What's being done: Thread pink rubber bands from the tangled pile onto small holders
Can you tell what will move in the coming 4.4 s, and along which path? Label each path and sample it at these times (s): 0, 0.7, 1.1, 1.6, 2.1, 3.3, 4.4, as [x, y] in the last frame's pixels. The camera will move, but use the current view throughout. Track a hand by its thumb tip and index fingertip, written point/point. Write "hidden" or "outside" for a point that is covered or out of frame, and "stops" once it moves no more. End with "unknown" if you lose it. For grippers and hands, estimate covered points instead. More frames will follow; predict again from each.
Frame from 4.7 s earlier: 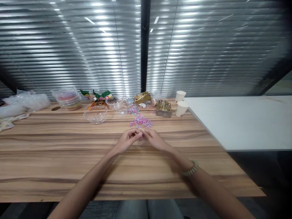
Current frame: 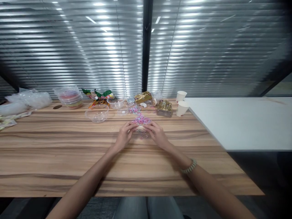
left hand: [136, 128]/[140, 126] [138, 132]/[141, 130] [137, 133]/[141, 133] [137, 132]/[140, 128] [134, 128]/[136, 126] [135, 129]/[135, 126] [136, 127]/[135, 133]
right hand: [147, 129]/[142, 127] [145, 132]/[141, 130] [145, 134]/[141, 135] [146, 130]/[144, 129] stops

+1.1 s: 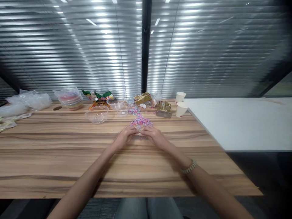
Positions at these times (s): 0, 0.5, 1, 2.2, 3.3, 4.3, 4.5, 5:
left hand: [136, 134]/[141, 134] [137, 132]/[140, 129] [134, 129]/[136, 127] [135, 129]/[135, 127] [135, 128]/[135, 134] [136, 130]/[136, 127] stops
right hand: [144, 135]/[140, 136] [146, 131]/[143, 130] stops

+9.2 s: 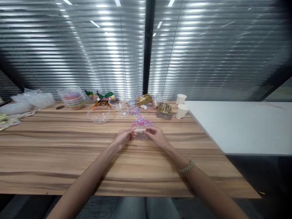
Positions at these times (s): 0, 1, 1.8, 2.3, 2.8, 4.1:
cream folded strip holder: [140, 131] [141, 130] [139, 129] [98, 126] [51, 122] [51, 122]
yellow strip holder: hidden hidden [229, 123] [229, 123] [229, 126] [150, 131]
right hand: [144, 132]/[143, 130] [146, 129]/[144, 131] [143, 131]/[142, 133] [207, 120]/[206, 119] [215, 122]/[219, 120] [142, 135]/[143, 130]

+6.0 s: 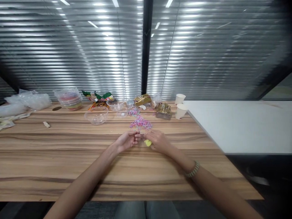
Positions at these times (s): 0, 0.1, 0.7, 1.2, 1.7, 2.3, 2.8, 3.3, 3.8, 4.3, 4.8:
yellow strip holder: [148, 143] [148, 143] [147, 145] [147, 135] [145, 139] [144, 138] [144, 141] [144, 139] [143, 135] [145, 132] [148, 130]
left hand: [138, 133]/[138, 134] [139, 134]/[140, 136] [140, 132]/[141, 127] [142, 135]/[142, 128] [142, 133]/[141, 128] [143, 137]/[143, 128] [143, 141]/[144, 132] [142, 137]/[142, 131] [145, 140]/[145, 130] [145, 139]/[148, 140] [146, 141]/[147, 143]
right hand: [149, 141]/[143, 138] [149, 140]/[144, 138] [144, 144]/[139, 141] [146, 134]/[143, 140] [144, 136]/[139, 141] [143, 137]/[138, 144] [143, 141]/[137, 149] [142, 141]/[140, 139] [146, 139]/[144, 138] [148, 135]/[145, 139] [149, 131]/[150, 137]

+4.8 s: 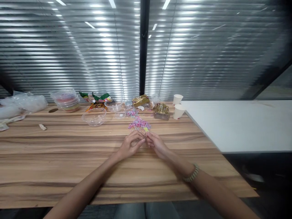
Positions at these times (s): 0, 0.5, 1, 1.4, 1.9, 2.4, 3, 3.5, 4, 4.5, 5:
yellow strip holder: [146, 131] [141, 138] [144, 133] [144, 132] [143, 137] [144, 133] [143, 134] stops
left hand: [144, 142]/[146, 145] [140, 133]/[141, 137] [146, 140]/[146, 141] [141, 134]/[141, 139] [142, 136]/[141, 138] [140, 134]/[140, 128] [141, 137]/[140, 134] [140, 137]/[141, 136] [139, 136]/[141, 137] [139, 136]/[140, 137] [139, 133]/[139, 128]
right hand: [147, 132]/[148, 138] [144, 140]/[142, 143] [146, 136]/[145, 139] [146, 135]/[145, 140] [147, 139]/[145, 140] [146, 136]/[142, 137] [144, 138]/[141, 140] [144, 139]/[142, 140] [144, 140]/[142, 142] [145, 139]/[144, 144] [144, 139]/[140, 138]

